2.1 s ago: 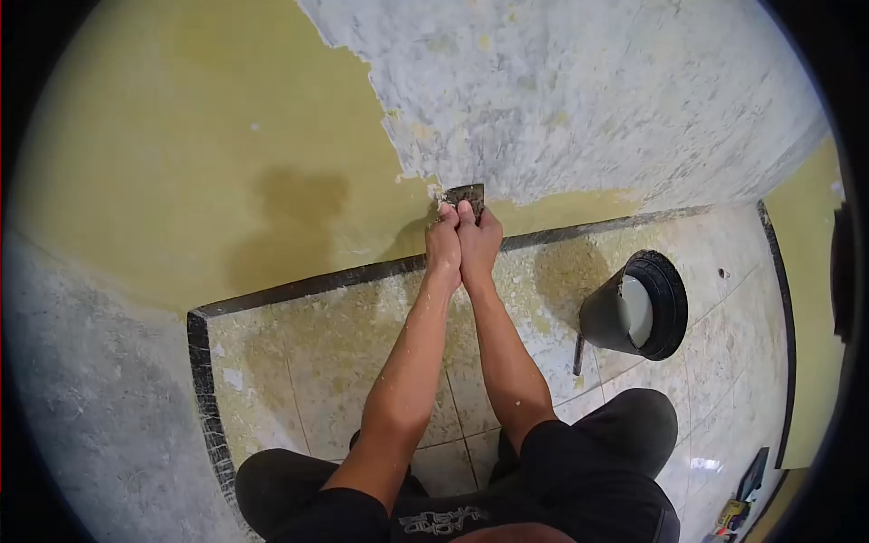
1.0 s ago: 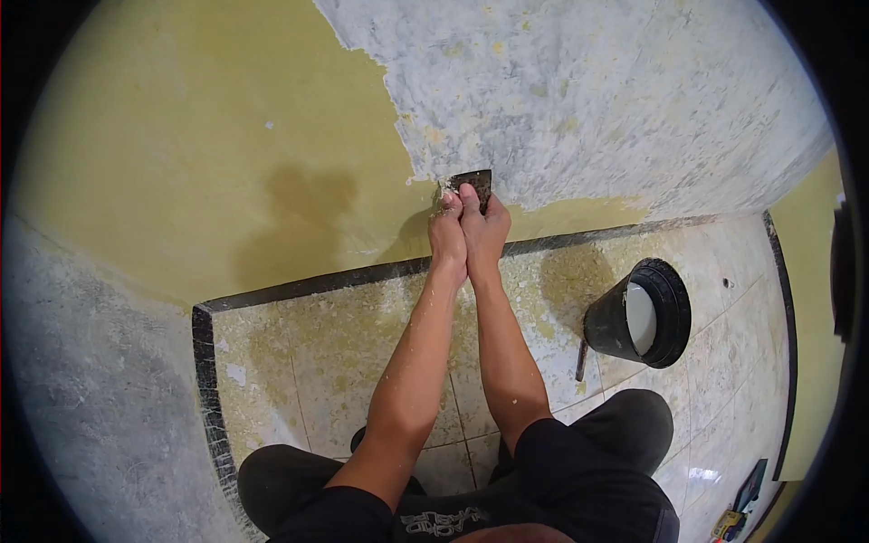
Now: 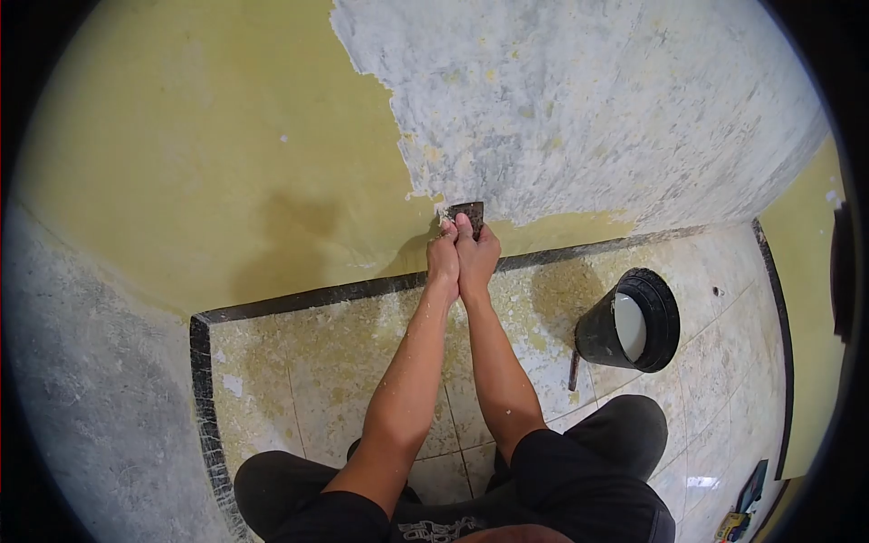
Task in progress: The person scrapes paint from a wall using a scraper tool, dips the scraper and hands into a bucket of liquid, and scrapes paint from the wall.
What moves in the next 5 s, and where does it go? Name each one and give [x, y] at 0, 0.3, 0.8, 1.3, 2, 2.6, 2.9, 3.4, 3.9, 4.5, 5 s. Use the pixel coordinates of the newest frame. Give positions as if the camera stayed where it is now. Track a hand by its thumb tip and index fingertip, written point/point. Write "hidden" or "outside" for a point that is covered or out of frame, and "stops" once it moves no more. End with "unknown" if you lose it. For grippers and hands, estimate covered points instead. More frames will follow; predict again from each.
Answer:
metal paint scraper with wooden handle: [466, 225] [463, 222] [463, 213] [466, 212] [461, 215] [461, 216] [456, 237] [452, 226] [459, 237] [445, 215] [452, 230]
left hand: [447, 218]/[466, 224] [443, 217]/[463, 222] [446, 211]/[463, 217] [447, 204]/[466, 213] [445, 212]/[464, 218] [440, 210]/[458, 218] [437, 230]/[456, 237] [434, 221]/[452, 229] [444, 232]/[460, 239] [426, 219]/[444, 224] [431, 223]/[449, 230]
right hand: [461, 214]/[460, 226] [456, 213]/[455, 227] [459, 206]/[458, 223] [464, 203]/[461, 219] [456, 207]/[453, 221] [453, 207]/[452, 223] [451, 228]/[448, 243] [446, 217]/[445, 229] [455, 229]/[455, 243] [439, 213]/[438, 227] [445, 220]/[441, 232]

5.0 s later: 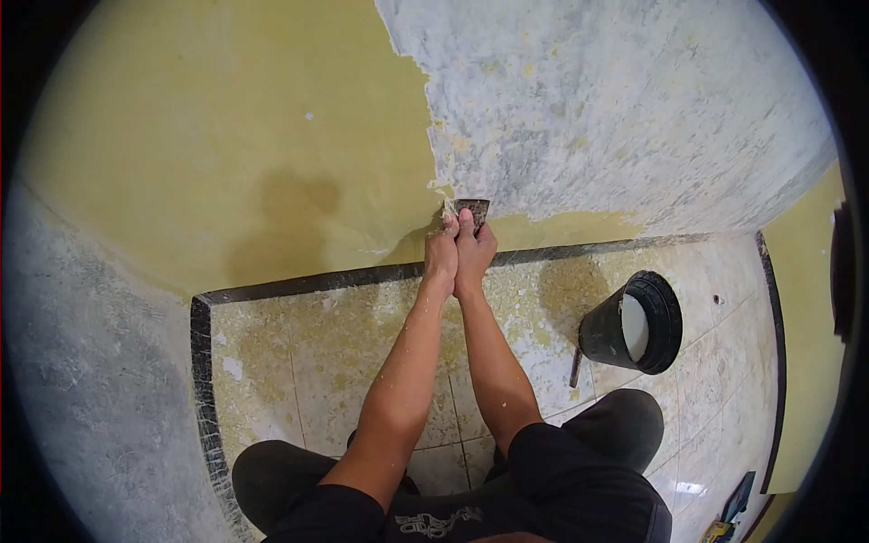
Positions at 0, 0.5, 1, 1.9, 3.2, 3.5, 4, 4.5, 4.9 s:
metal paint scraper with wooden handle: [470, 221] [469, 207] [471, 211] [480, 216] [475, 210] [472, 204] [467, 203] [459, 214] [461, 185]
left hand: [450, 213]/[466, 221] [448, 205]/[466, 211] [453, 210]/[469, 215] [462, 210]/[475, 219] [455, 207]/[473, 218] [453, 205]/[468, 214] [448, 198]/[467, 209] [442, 209]/[455, 219] [439, 177]/[458, 187]
right hand: [464, 211]/[458, 222] [463, 199]/[458, 213] [467, 203]/[466, 217] [476, 209]/[473, 223] [472, 207]/[467, 219] [469, 196]/[467, 212] [462, 197]/[459, 215] [455, 207]/[451, 219] [457, 175]/[453, 193]

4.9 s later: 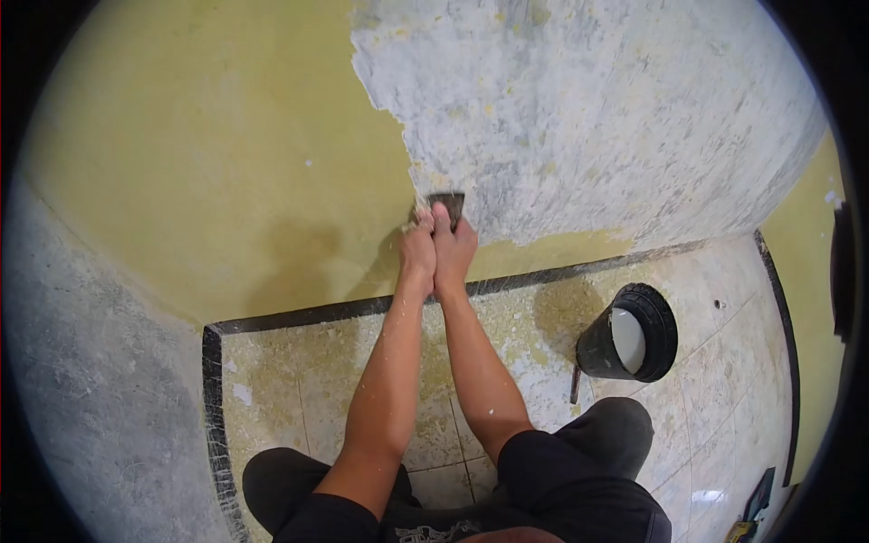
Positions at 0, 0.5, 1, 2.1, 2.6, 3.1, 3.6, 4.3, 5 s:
metal paint scraper with wooden handle: [444, 217] [453, 204] [456, 201] [453, 196] [451, 196] [451, 199] [451, 194] [457, 218] [471, 160]
left hand: [425, 211]/[443, 219] [435, 196]/[449, 207] [438, 197]/[454, 210] [433, 187]/[452, 203] [434, 190]/[445, 201] [430, 189]/[440, 203] [434, 182]/[442, 199] [443, 202]/[445, 218] [453, 145]/[456, 164]
right hand: [439, 208]/[437, 225] [451, 194]/[448, 212] [452, 194]/[448, 211] [448, 184]/[442, 206] [447, 186]/[440, 204] [445, 186]/[437, 200] [446, 184]/[438, 201] [455, 206]/[448, 223] [471, 152]/[461, 173]

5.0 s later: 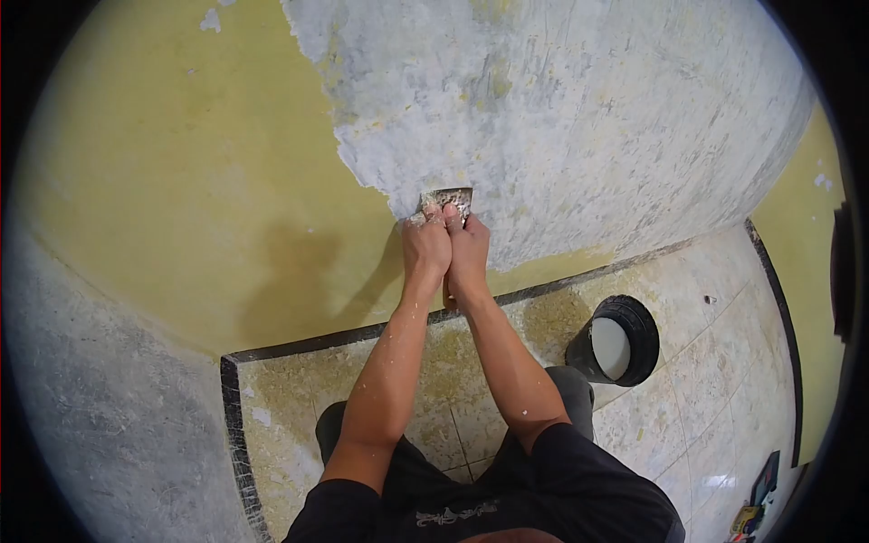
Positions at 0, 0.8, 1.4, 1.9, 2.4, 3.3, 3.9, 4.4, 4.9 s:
metal paint scraper with wooden handle: [449, 214] [499, 293] [526, 293] [633, 328] [610, 353] [598, 362] [611, 304] [475, 289] [471, 297]
left hand: [433, 204]/[438, 217] [421, 260]/[410, 236] [450, 307]/[461, 272] [507, 366]/[510, 344] [617, 341]/[619, 341] [623, 333]/[619, 328] [546, 302]/[546, 299] [451, 290]/[468, 304] [456, 292]/[471, 298]
right hand: [448, 210]/[442, 227] [497, 283]/[493, 280] [525, 285]/[524, 281] [634, 332]/[632, 336] [609, 350]/[606, 349] [596, 363]/[594, 361] [604, 306]/[612, 295] [470, 276]/[473, 286] [465, 288]/[466, 294]

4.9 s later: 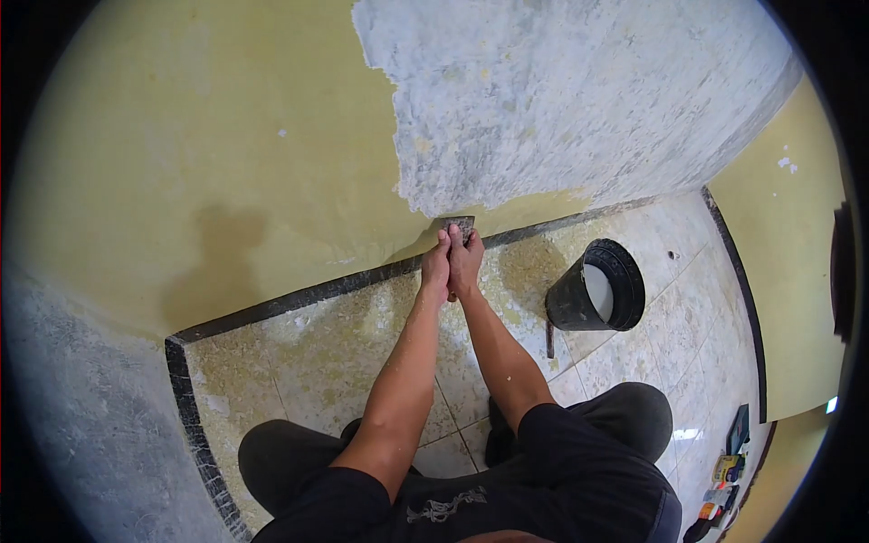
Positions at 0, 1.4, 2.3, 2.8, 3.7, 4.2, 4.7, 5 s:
metal paint scraper with wooden handle: [458, 236] [457, 230] [442, 207] [438, 209] [437, 208] [428, 234] stops
left hand: [441, 230]/[454, 239] [440, 222]/[457, 230] [423, 205]/[448, 210] [422, 204]/[440, 212] [419, 201]/[437, 211] [409, 230]/[427, 237] [414, 225]/[426, 230] [406, 229]/[420, 234]
right hand: [452, 226]/[453, 233] [454, 218]/[452, 224] [439, 197]/[436, 203] [434, 202]/[434, 211] [433, 200]/[428, 205] [424, 230]/[422, 236] [423, 219]/[422, 228] [418, 223]/[417, 231]

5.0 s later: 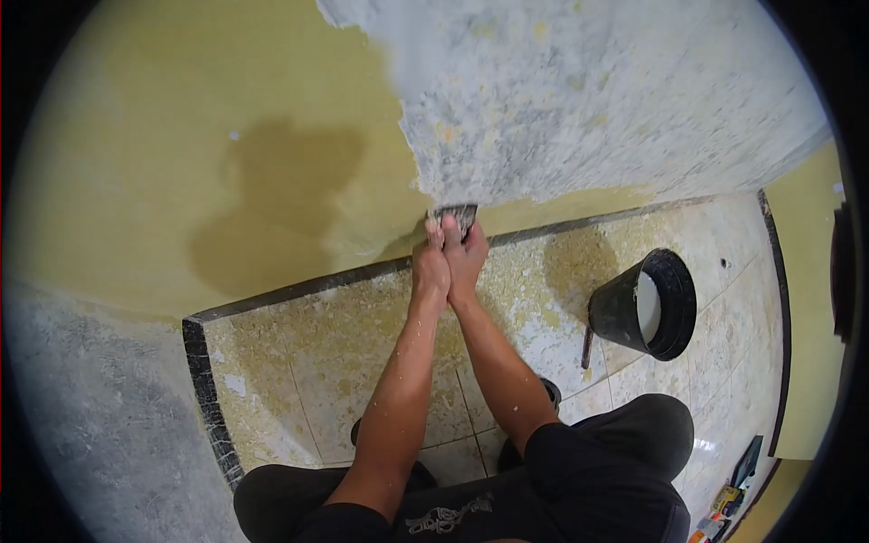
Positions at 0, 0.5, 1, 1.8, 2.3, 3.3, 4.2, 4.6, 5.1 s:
left hand: [434, 224]/[452, 228] [423, 233]/[439, 242] [422, 232]/[443, 238] [434, 228]/[456, 244] [427, 224]/[447, 231] [431, 240]/[453, 248] [423, 221]/[453, 218] [431, 239]/[456, 241] [438, 237]/[457, 243]
right hand: [447, 220]/[447, 228] [435, 230]/[434, 238] [434, 228]/[432, 236] [444, 224]/[443, 232] [441, 220]/[439, 228] [438, 229]/[435, 231] [436, 205]/[436, 207] [443, 229]/[442, 232] [444, 229]/[442, 234]

